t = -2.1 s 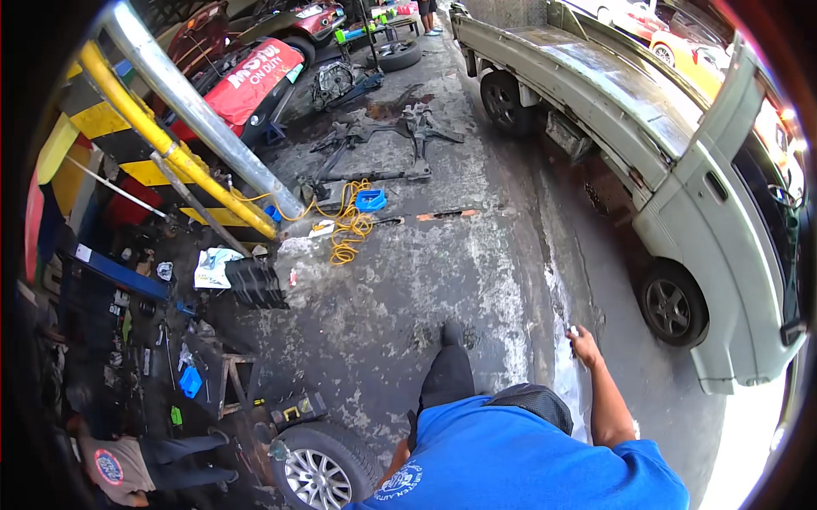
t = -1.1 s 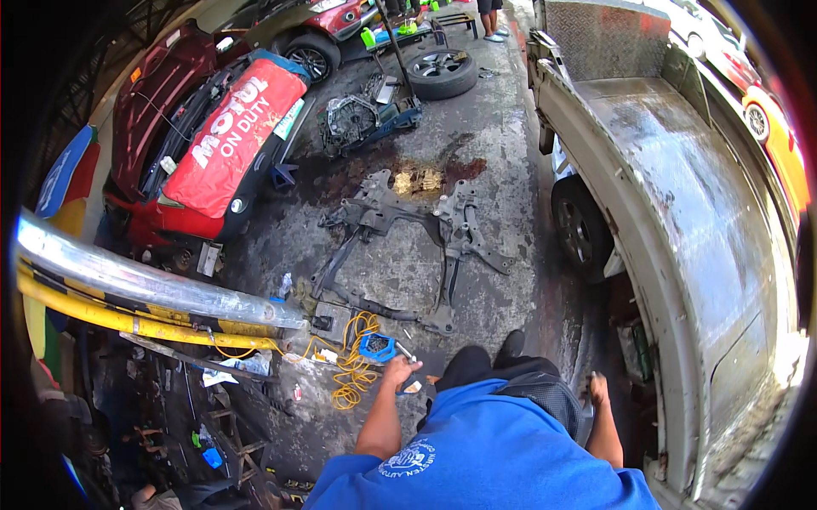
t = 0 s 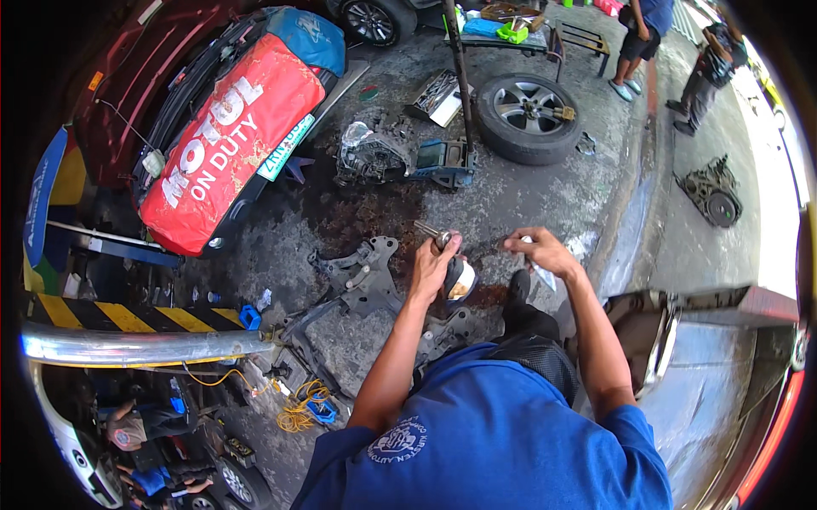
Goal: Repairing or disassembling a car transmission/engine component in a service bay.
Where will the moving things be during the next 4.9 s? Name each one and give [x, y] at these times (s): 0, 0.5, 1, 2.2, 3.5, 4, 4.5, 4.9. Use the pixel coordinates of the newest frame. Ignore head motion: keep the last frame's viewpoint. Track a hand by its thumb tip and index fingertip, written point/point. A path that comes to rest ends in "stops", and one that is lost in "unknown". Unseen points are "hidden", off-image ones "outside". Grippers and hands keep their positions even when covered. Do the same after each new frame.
ratchet wrench with yellow handle: [438, 237] [443, 173] [450, 136] [457, 139] [417, 144] stops
long chrome socket: [423, 227] [430, 169] [433, 125] [445, 130] [409, 132] stops
white paper strip: [541, 270] [474, 172] [412, 183] [456, 175] [447, 157] stops
left hand: [456, 238]/[454, 238] [435, 159]/[447, 166] [420, 154]/[420, 156] [462, 187]/[459, 189] [356, 139]/[350, 136] [364, 135]/[360, 131] [385, 138]/[381, 131] [369, 131]/[367, 127]
right hand: [508, 244]/[508, 250] [472, 185]/[461, 179] [450, 135]/[452, 143] [456, 144]/[455, 146] [415, 143]/[413, 147] stops

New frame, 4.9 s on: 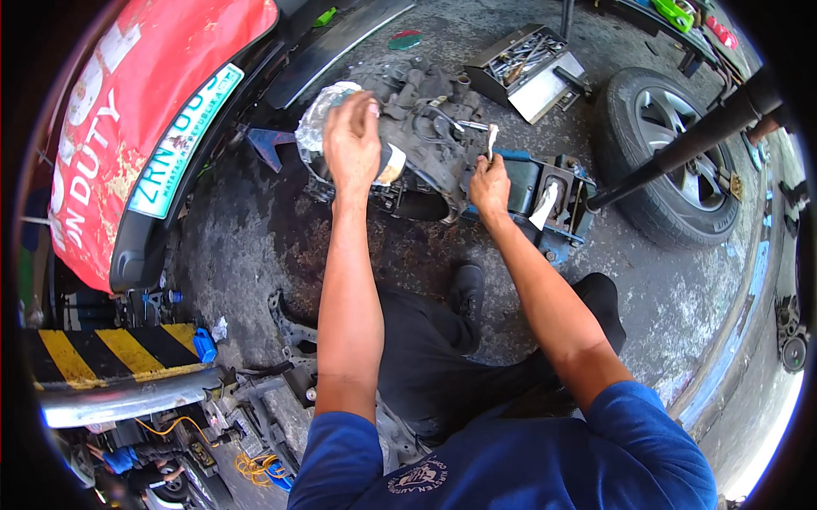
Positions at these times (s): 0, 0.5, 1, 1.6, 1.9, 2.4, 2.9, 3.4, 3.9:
ratchet wrench with yellow handle: [490, 156] [493, 155] [495, 156] [492, 156] [500, 161] [489, 167] stops
left hand: [373, 108]/[368, 96] [409, 114]/[397, 114] [401, 107]/[393, 117] [398, 105]/[391, 118] [400, 108]/[397, 122] [397, 111]/[390, 120] [396, 105]/[388, 115] [498, 187]/[476, 165] [505, 174]/[493, 179]
right hand: [483, 156]/[486, 162] [487, 155]/[491, 160] [490, 157]/[492, 169] [485, 160]/[491, 168] [491, 168]/[497, 176] [483, 143]/[492, 139] [480, 124]/[486, 133] [475, 124]/[479, 130] [472, 123]/[486, 131]

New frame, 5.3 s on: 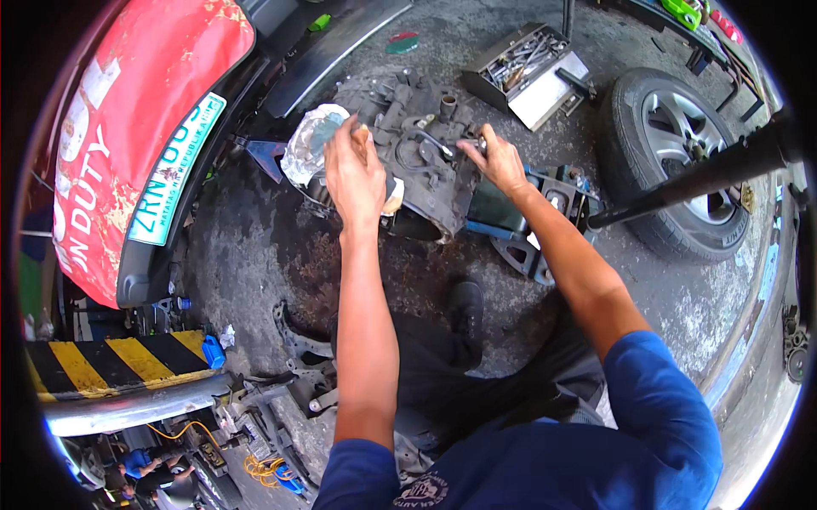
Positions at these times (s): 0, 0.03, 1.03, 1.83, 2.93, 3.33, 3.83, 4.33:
ratchet wrench with yellow handle: [484, 153] [478, 149] [490, 167] [491, 163] [481, 183] [484, 179] [488, 183] [489, 194]
long chrome socket: [466, 143] [461, 140] [470, 124] [472, 128] [467, 141] [470, 140] [474, 141] [470, 154]
left hand: [371, 133]/[356, 112] [369, 136]/[354, 114] [504, 184]/[487, 175] [511, 189]/[496, 181] [497, 211]/[475, 190] [497, 189]/[484, 190] [503, 199]/[488, 197] [505, 210]/[488, 203]
right hand: [462, 141]/[482, 138] [461, 142]/[481, 141] [465, 123]/[487, 124] [473, 135]/[492, 130] [468, 140]/[471, 135] [474, 146]/[483, 138] [482, 148]/[491, 137] [474, 153]/[480, 152]

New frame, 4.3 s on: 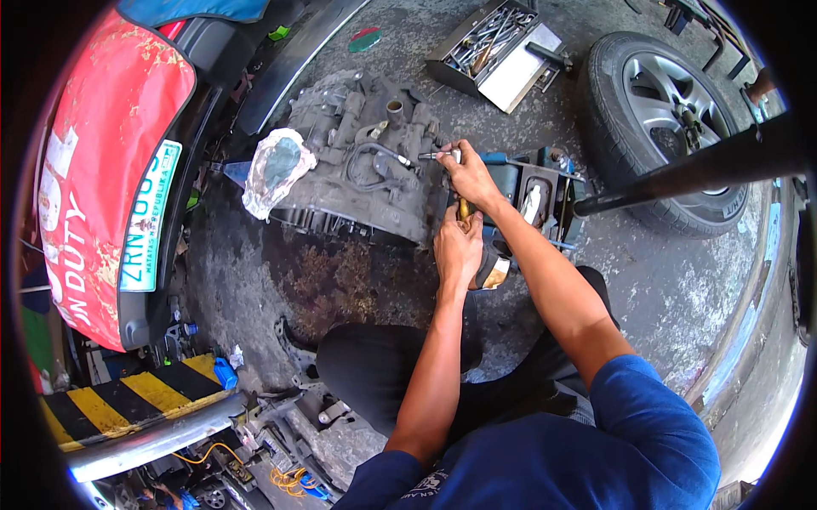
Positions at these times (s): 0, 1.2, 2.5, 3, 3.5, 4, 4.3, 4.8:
ratchet wrench with yellow handle: [462, 196] [451, 196] [447, 207] [452, 205] [455, 196] [460, 199] [471, 207] [459, 191]
long chrome socket: [437, 156] [433, 157] [436, 168] [435, 169] [442, 162] [441, 169] [453, 167] [439, 147]
left hand: [480, 212]/[462, 206] [463, 214]/[449, 215] [464, 218]/[441, 209] [465, 219]/[453, 223] [465, 215]/[455, 219] [479, 220]/[460, 211] [480, 224]/[467, 220] [463, 215]/[446, 204]
right hand: [440, 154]/[448, 151] [430, 155]/[442, 156] [432, 161]/[439, 170] [433, 165]/[447, 166] [440, 171]/[458, 162] [445, 186]/[453, 164] [447, 173]/[457, 164] [438, 149]/[447, 151]

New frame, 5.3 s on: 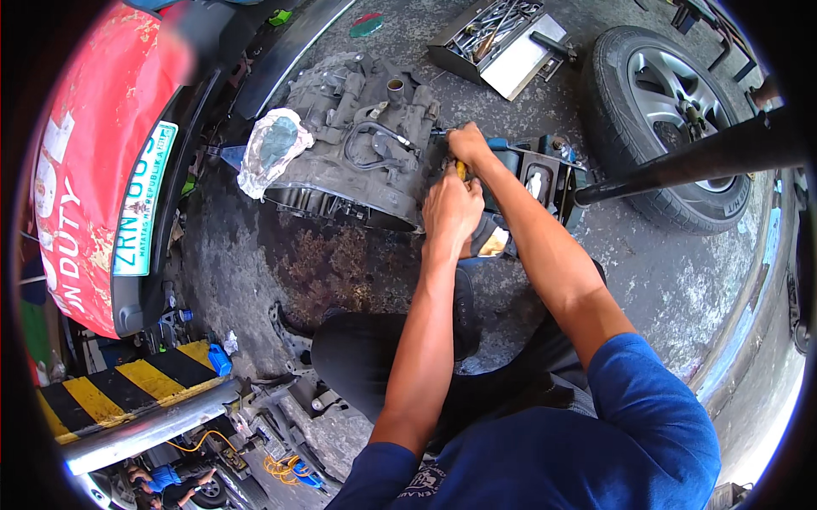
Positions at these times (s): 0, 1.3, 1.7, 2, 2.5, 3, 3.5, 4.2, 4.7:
ratchet wrench with yellow handle: [460, 166] [483, 209] [553, 297] [567, 318] [544, 296] hidden hidden hidden hidden
long chrome socket: [440, 131] [477, 171] [559, 259] [587, 261] [615, 280] [546, 260] [453, 151] [439, 143] [442, 149]
left hand: [472, 179]/[456, 170] [499, 216]/[493, 210] [562, 297]/[540, 293] [568, 311]/[546, 304] [551, 277]/[537, 282] [551, 260]/[549, 254] [417, 251]/[410, 245] [377, 232]/[377, 227] [381, 227]/[380, 220]
right hand: [444, 137]/[452, 139] [480, 177]/[492, 173] [558, 263]/[555, 268] [583, 264]/[577, 270] [616, 285]/[610, 289] [552, 264]/[547, 265] [452, 147]/[455, 150] [444, 129]/[444, 156] [432, 143]/[441, 146]

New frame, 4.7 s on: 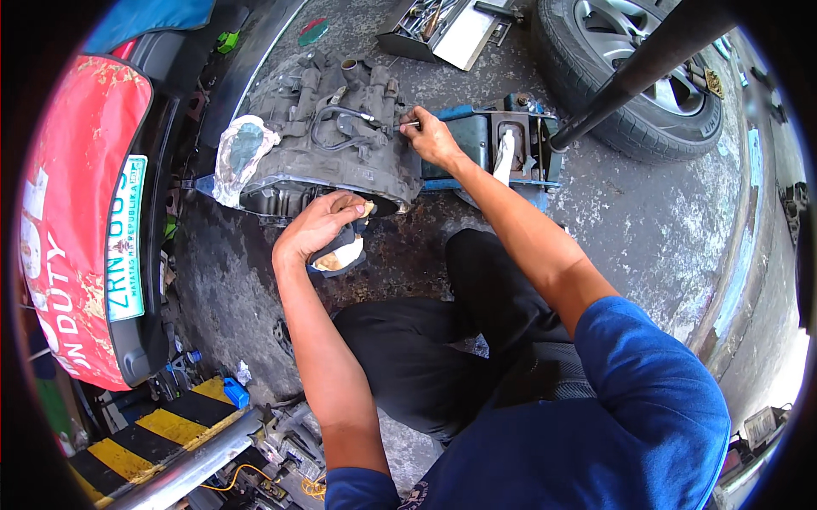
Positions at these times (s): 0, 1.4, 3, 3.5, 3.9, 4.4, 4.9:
left hand: [365, 207]/[363, 203] [373, 203]/[371, 200] [442, 185]/[442, 180] [441, 187]/[434, 185] [437, 187]/[434, 181] stops
right hand: [400, 119]/[409, 121] [404, 114]/[406, 129] outside [420, 122]/[414, 127] [404, 123]/[405, 128] stops

